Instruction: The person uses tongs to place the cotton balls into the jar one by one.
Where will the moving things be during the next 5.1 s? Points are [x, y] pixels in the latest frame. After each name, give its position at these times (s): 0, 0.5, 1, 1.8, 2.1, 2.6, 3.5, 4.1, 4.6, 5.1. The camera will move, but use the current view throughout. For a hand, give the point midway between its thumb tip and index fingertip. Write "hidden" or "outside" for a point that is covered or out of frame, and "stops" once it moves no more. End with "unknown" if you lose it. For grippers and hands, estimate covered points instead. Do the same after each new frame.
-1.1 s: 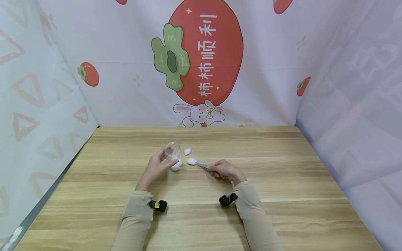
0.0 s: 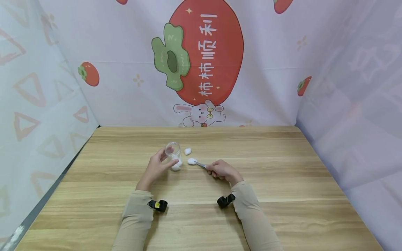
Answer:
metal tweezers: [203, 166] [203, 166] [203, 167] [204, 160] [204, 158] [203, 154] [197, 151] [192, 152] stops
white cotton ball: [192, 161] [192, 161] [191, 161] [192, 155] [193, 152] [189, 147] [181, 145] [176, 147] [174, 148] hidden
right hand: [208, 172] [207, 172] [206, 171] [209, 167] [209, 164] [208, 161] [202, 157] [197, 158] stops

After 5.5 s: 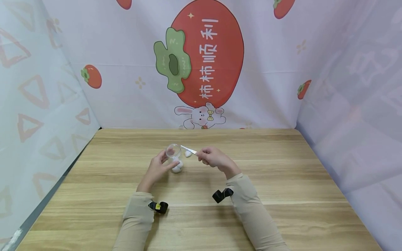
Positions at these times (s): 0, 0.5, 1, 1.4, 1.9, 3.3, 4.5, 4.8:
metal tweezers: [193, 151] [197, 153] [199, 155] [200, 157] [200, 158] [198, 159] [196, 158] [194, 158]

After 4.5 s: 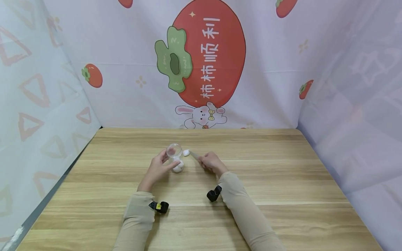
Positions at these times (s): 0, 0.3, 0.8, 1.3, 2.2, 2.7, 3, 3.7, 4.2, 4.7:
metal tweezers: [197, 158] [195, 158] [195, 158] [197, 157] [199, 154] [201, 152] [201, 150] [199, 149] [195, 150] [191, 152]
white cotton ball: [186, 153] [185, 153] [185, 153] [186, 152] [189, 147] [189, 144] [189, 141] [186, 141] [181, 142] [177, 145]
right hand: [199, 163] [197, 163] [198, 163] [199, 162] [203, 160] [203, 157] [204, 156] [203, 155] [200, 157] [196, 159]

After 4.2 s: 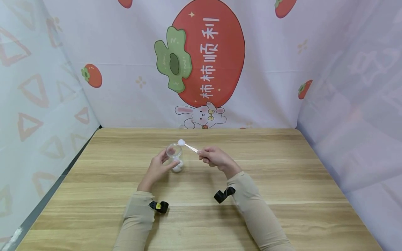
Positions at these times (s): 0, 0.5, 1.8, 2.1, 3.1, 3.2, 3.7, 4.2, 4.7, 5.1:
metal tweezers: [195, 150] [191, 152] [190, 153] [192, 152] [204, 154] [207, 154] [214, 155] stops
right hand: [199, 157] [196, 159] [193, 160] [196, 159] [206, 161] [208, 161] [215, 158] stops

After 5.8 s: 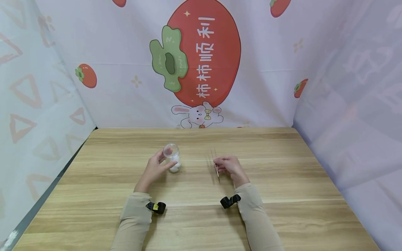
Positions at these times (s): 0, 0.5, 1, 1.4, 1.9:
right hand: [214, 162] [215, 167] [215, 168] stops

